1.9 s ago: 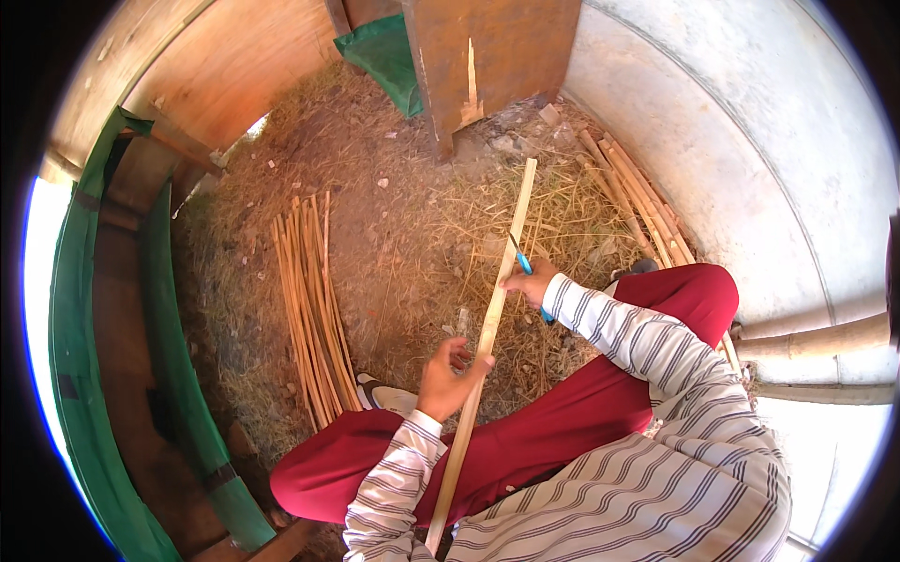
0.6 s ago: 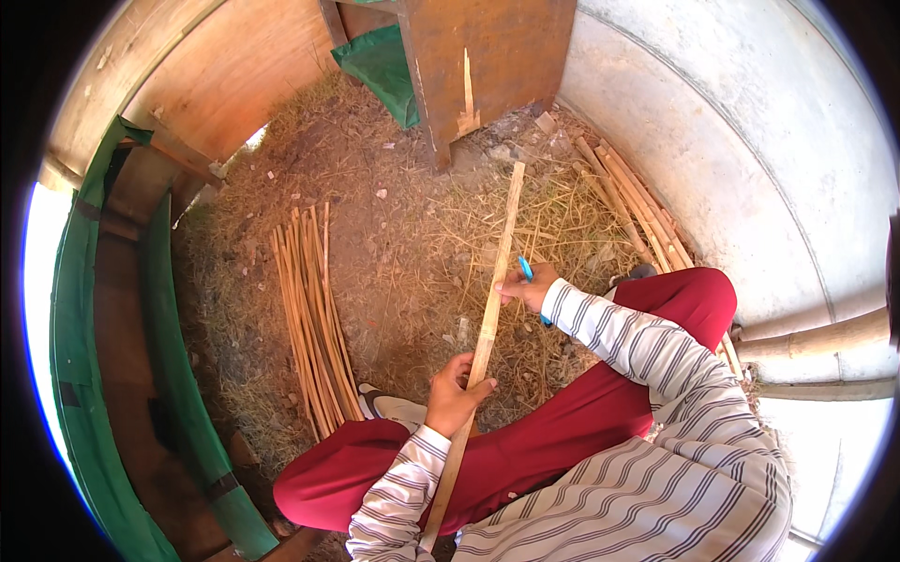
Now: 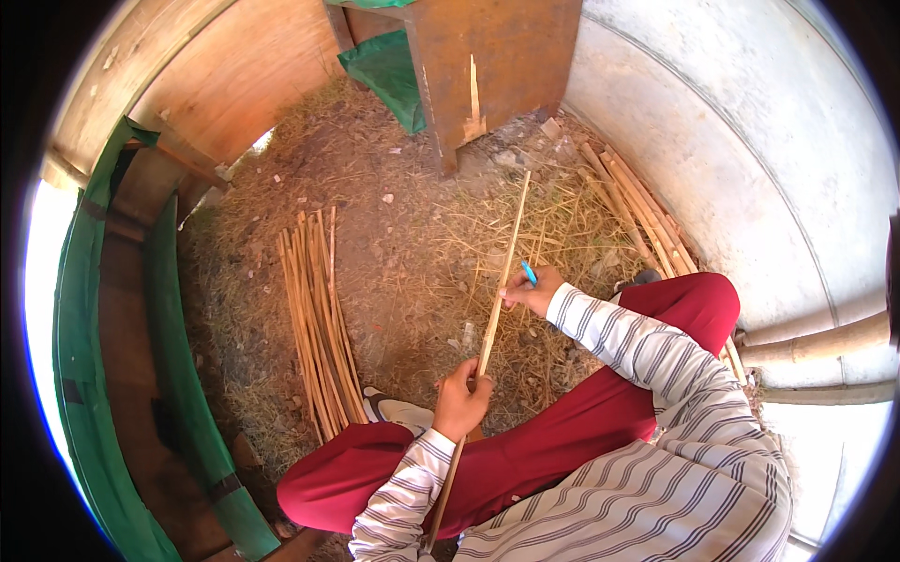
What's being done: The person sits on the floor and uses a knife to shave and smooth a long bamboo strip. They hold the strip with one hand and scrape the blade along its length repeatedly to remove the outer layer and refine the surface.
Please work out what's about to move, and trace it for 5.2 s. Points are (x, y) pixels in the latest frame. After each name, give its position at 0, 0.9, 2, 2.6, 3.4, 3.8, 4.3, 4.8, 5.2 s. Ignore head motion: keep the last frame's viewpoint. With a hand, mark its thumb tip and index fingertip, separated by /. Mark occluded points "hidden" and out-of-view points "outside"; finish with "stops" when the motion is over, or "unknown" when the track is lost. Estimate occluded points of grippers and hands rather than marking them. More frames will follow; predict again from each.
long pale bamboo strip: (485, 354) (484, 358) (488, 379) (474, 364) (479, 348) (484, 351) (470, 353) (484, 366) (501, 384)
knife with blue handle: (530, 274) (509, 303) (530, 242) (552, 214) (533, 258) (534, 265) (498, 306) (509, 290) (546, 244)
left hand: (488, 377)/(483, 362) (507, 398)/(487, 393) (501, 431)/(488, 425) (491, 425)/(473, 416) (495, 414)/(474, 406) (501, 381)/(493, 387) (489, 369)/(477, 385) (492, 391)/(479, 388) (504, 415)/(494, 413)
right hand: (503, 291)/(508, 294) (522, 311)/(531, 302) (543, 247)/(549, 244) (552, 232)/(567, 230) (502, 270)/(497, 276) (508, 274)/(509, 282) (511, 315)/(520, 310) (519, 304)/(525, 294) (558, 261)/(565, 253)

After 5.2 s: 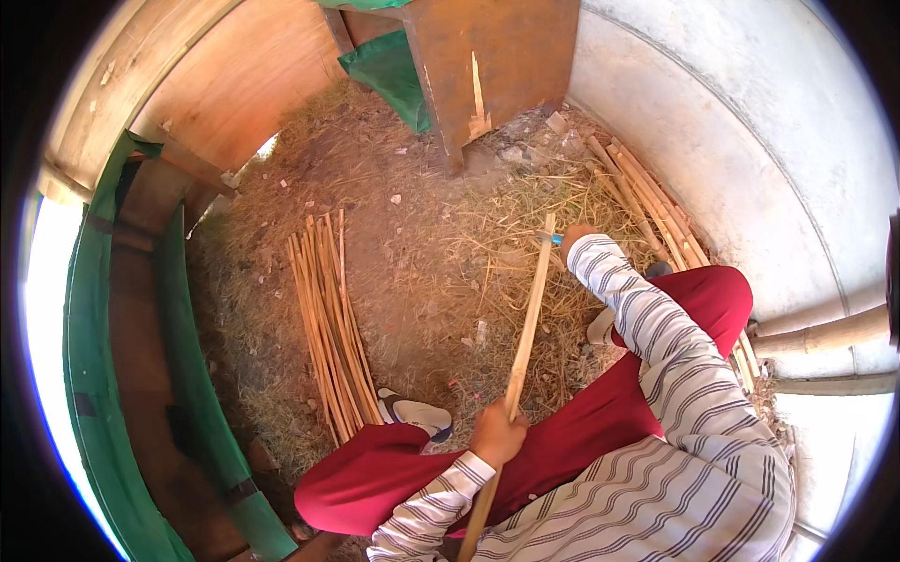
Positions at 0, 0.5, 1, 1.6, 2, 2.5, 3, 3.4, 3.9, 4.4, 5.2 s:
long pale bamboo strip: (516, 382) (487, 358) (494, 368) (518, 389) (508, 379) (483, 358) (479, 341) (494, 351) (494, 351) (497, 350) (504, 352)
knife with blue handle: (558, 240) (508, 314) (511, 304) (555, 244) (577, 239) (542, 224) (540, 259) stops
left hand: (519, 413)/(509, 411) (500, 384)/(488, 383) (506, 393)/(495, 391) (523, 427)/(514, 425) (503, 440)/(495, 441) (495, 405)/(472, 407) (493, 389)/(476, 398) (500, 390)/(487, 399) (501, 388)/(490, 400) (512, 389)/(496, 399) (516, 384)/(503, 389)
right hand: (570, 257)/(577, 248) (526, 324)/(532, 317) (525, 312)/(530, 305) (565, 261)/(571, 254) (587, 248)/(592, 244) (527, 239)/(551, 250) (508, 267)/(508, 282) (500, 282)/(509, 283) (503, 284)/(510, 285) (504, 281)/(512, 284) (509, 273)/(507, 283)

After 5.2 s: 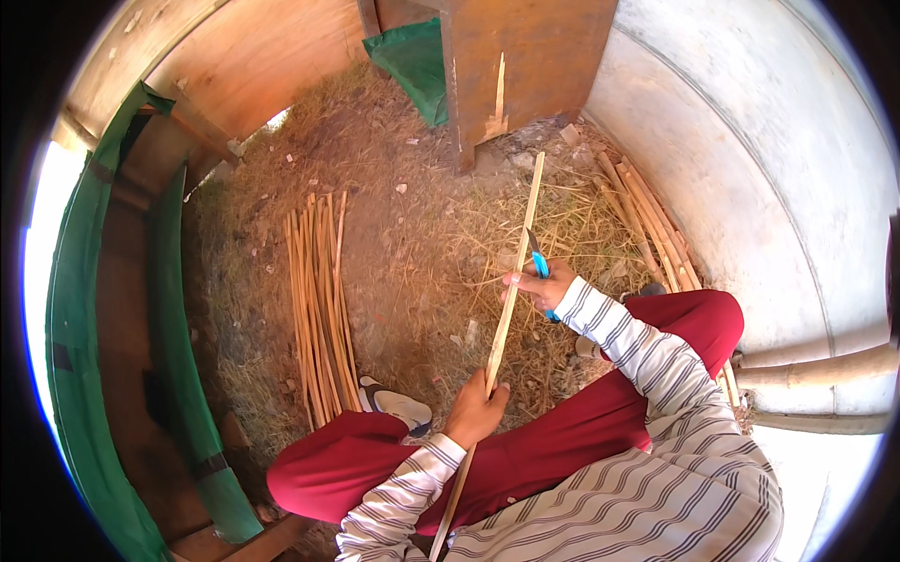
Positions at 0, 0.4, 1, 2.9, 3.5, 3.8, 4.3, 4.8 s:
knife with blue handle: (541, 267) (544, 264) (512, 318) (553, 267) stops
left hand: (505, 386)/(491, 389) (502, 385)/(490, 389) (497, 383)/(488, 384) (498, 412)/(480, 403) (501, 410)/(486, 402) (503, 409)/(487, 401) (505, 408)/(488, 401) (510, 398)/(496, 397)
right hand: (511, 275)/(507, 284) (513, 279)/(507, 283) (522, 328)/(530, 322) (514, 276)/(515, 277) stops

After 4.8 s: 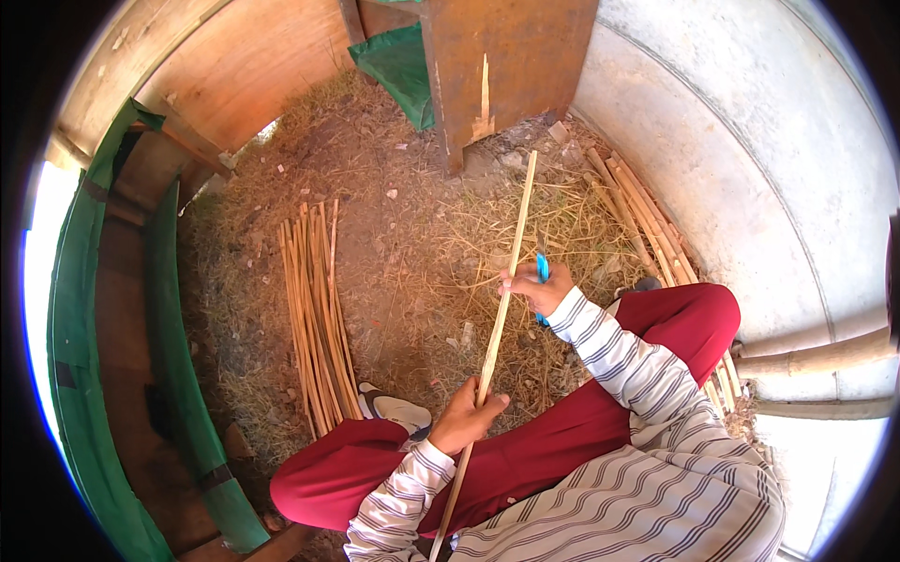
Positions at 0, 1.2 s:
long pale bamboo strip: (491, 355) (494, 378)
left hand: (505, 399)/(491, 399) (495, 418)/(488, 411)
right hand: (506, 282)/(506, 280) (544, 286)/(551, 278)

